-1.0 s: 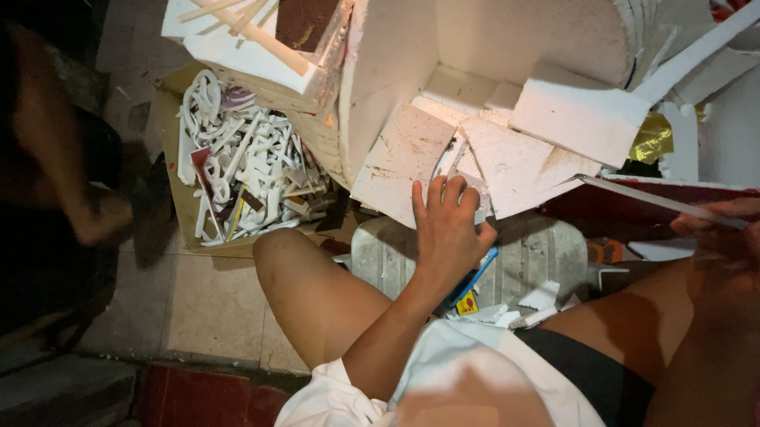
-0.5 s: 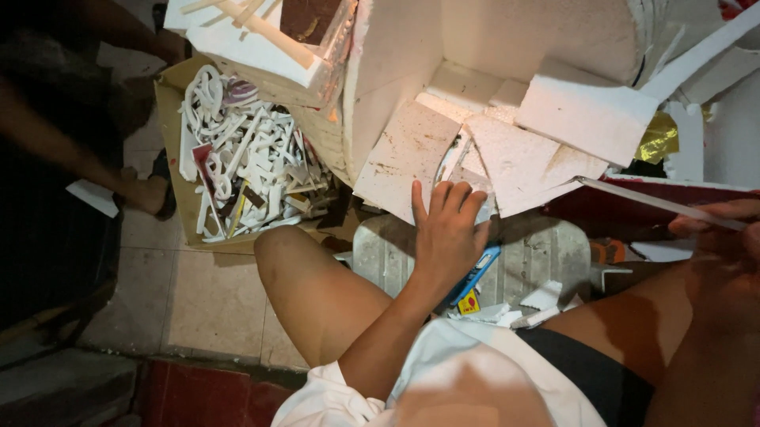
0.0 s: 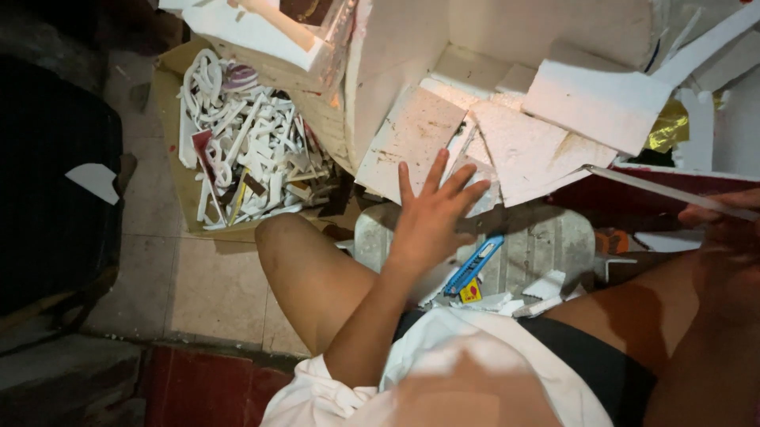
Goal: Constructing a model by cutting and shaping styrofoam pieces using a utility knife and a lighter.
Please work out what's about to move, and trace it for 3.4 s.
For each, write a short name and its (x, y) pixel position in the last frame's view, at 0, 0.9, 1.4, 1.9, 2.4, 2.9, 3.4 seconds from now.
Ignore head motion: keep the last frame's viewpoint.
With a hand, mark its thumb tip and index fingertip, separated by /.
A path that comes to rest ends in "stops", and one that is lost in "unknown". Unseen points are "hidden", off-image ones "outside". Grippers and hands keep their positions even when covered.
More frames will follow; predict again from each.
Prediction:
long translucent glue stick: (676, 193) (665, 199) (659, 205) (652, 209) (643, 210) (648, 209) (664, 120)
left hand: (467, 243)/(483, 182) (464, 226)/(451, 154) (459, 219)/(463, 165) (460, 216)/(471, 165) (462, 221)/(478, 178) (518, 223)/(502, 162) (477, 219)/(447, 154)
right hand: outside/(726, 198) (758, 224)/(721, 207) (746, 226)/(706, 211) (733, 226)/(698, 214) (710, 225)/(683, 206) (719, 223)/(693, 204) (738, 128)/(703, 124)

